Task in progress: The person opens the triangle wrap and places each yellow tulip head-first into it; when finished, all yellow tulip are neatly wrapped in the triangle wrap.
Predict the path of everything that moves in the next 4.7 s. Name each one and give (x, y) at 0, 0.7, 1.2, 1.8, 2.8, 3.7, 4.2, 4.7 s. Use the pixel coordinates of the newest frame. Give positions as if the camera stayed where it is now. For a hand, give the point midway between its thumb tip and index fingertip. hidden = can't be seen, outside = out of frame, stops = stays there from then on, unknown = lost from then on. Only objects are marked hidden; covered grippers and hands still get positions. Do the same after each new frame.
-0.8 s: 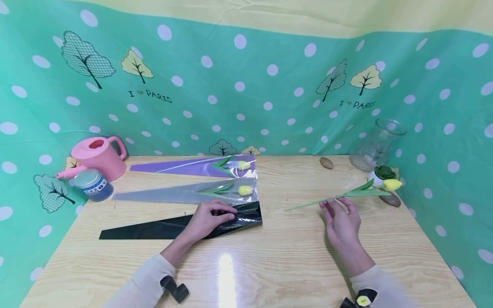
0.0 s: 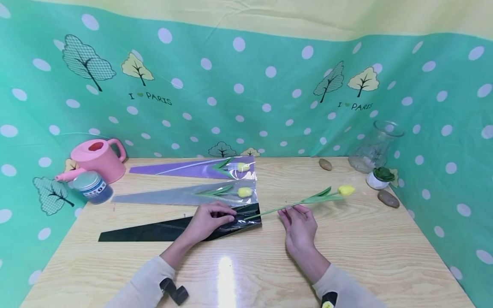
yellow tulip with green stem: (307, 201) (291, 210) (294, 210) (294, 209) (275, 211) (253, 216) stops
right hand: (289, 207) (283, 204) (314, 188) (317, 201) (297, 211) (273, 216) (289, 213) (291, 213)

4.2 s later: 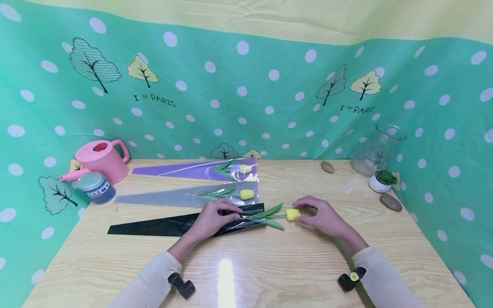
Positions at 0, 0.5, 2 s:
yellow tulip with green stem: (255, 217) (255, 217) (229, 220)
right hand: (291, 214) (293, 215) (258, 216)

